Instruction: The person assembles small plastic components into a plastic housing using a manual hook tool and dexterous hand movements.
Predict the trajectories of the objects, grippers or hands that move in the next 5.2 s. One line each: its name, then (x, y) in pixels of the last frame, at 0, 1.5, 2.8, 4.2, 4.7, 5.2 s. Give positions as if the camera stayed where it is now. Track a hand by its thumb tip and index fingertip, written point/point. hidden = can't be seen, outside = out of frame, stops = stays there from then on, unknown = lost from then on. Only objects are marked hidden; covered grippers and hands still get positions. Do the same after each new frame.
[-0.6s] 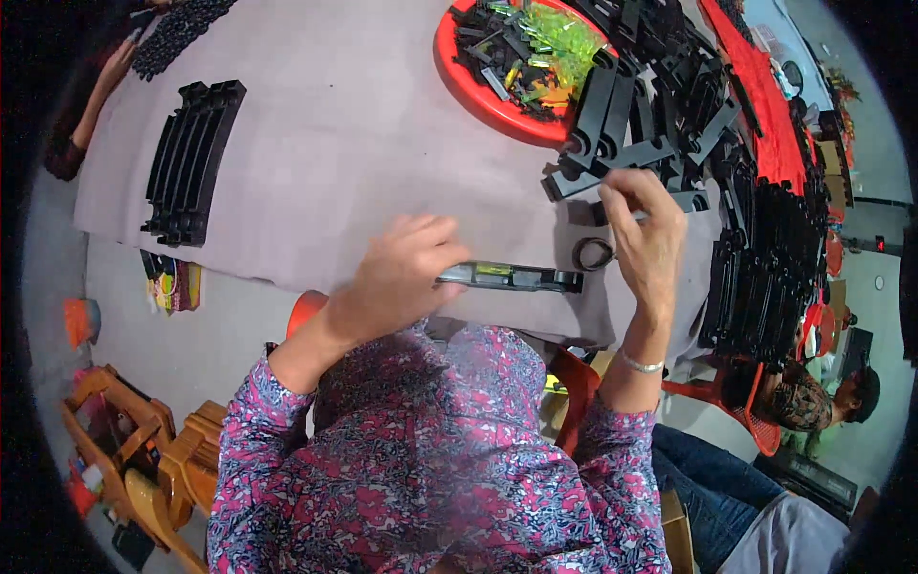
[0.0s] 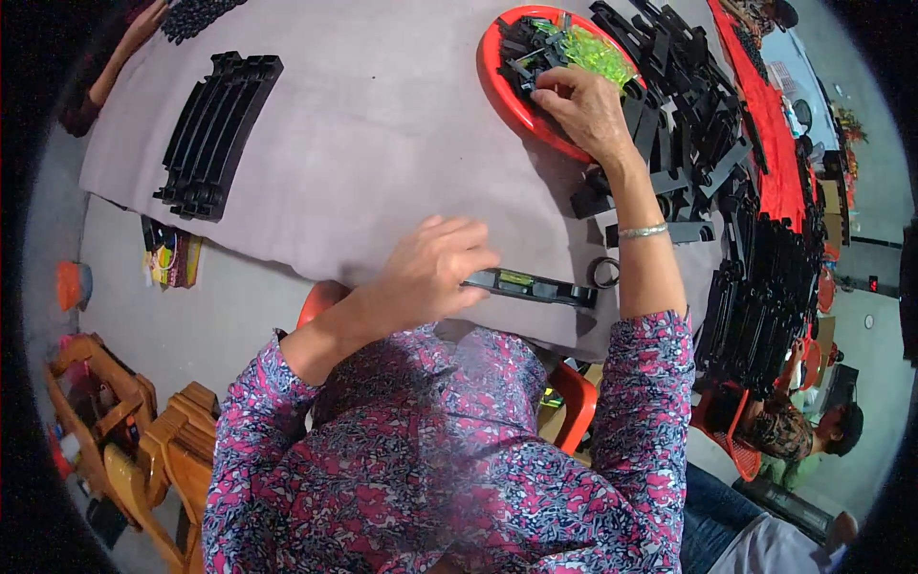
small black plastic insert: (534, 90) (545, 255) (522, 285) stops
left hand: (479, 292)/(489, 267) (522, 263)/(527, 249) (491, 295)/(499, 268) (487, 296)/(496, 267) (480, 295)/(507, 283) (473, 301)/(503, 283)
right hand: (545, 93)/(545, 83) (543, 267)/(562, 247) (544, 281)/(542, 286) (544, 271)/(547, 280) (544, 272)/(547, 281) (521, 296)/(540, 272)

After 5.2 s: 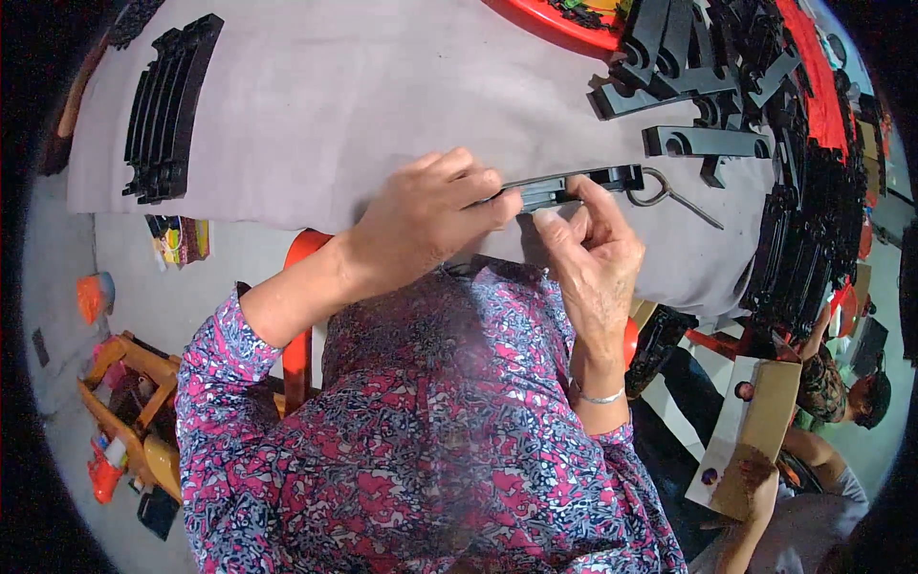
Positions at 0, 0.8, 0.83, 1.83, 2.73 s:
long black plastic level housing: (541, 188) (534, 190) (533, 191) (517, 198) (522, 199)
small black plastic insert: (541, 195) hidden hidden (516, 203) hidden
left hand: (481, 227)/(514, 202) (484, 230)/(503, 205) (485, 230)/(504, 205) (448, 216)/(478, 203) (498, 224)/(521, 205)
right hand: (539, 217)/(562, 187) (533, 220)/(533, 198) (533, 219)/(534, 198) (565, 213)/(575, 185) (650, 196)/(666, 177)

